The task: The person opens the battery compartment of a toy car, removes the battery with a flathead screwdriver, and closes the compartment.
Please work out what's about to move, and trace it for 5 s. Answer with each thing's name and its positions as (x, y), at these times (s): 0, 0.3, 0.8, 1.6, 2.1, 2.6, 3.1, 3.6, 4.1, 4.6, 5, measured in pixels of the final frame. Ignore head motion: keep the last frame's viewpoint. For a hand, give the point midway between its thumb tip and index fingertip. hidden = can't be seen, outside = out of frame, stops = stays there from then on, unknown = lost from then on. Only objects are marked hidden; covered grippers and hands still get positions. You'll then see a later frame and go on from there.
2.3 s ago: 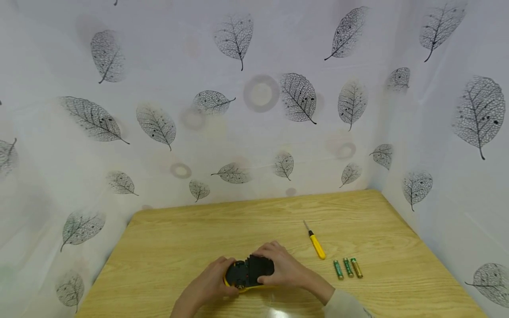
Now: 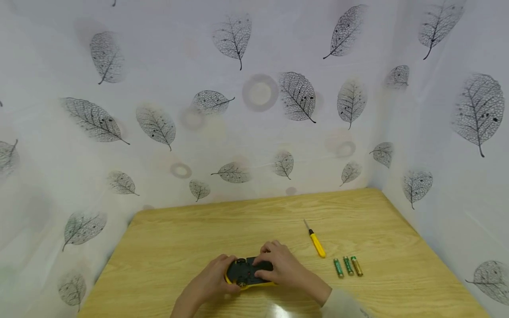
right hand: (253, 272) (251, 270) (250, 272) (250, 272) (250, 272) (250, 270) (277, 263) (281, 270) (281, 273) (281, 270) (281, 266)

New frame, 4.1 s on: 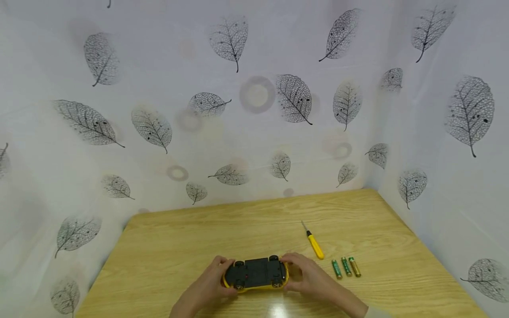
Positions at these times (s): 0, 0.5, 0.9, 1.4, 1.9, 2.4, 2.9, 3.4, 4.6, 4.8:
yellow toy car: (255, 273) (256, 270) (256, 269) (256, 266) (256, 263) (255, 259) (255, 256) (255, 253) (254, 249) (253, 248)
black battery cover: (257, 272) (256, 269) (257, 266) (257, 263) (257, 258) hidden hidden hidden hidden hidden
left hand: (237, 278) (236, 276) (235, 272) (234, 269) (234, 265) (234, 260) (233, 256) (233, 255) (231, 251) (230, 250)
right hand: (280, 275) (279, 272) (279, 268) (279, 263) (278, 257) (278, 251) (276, 249) (277, 251) (276, 244) (276, 244)

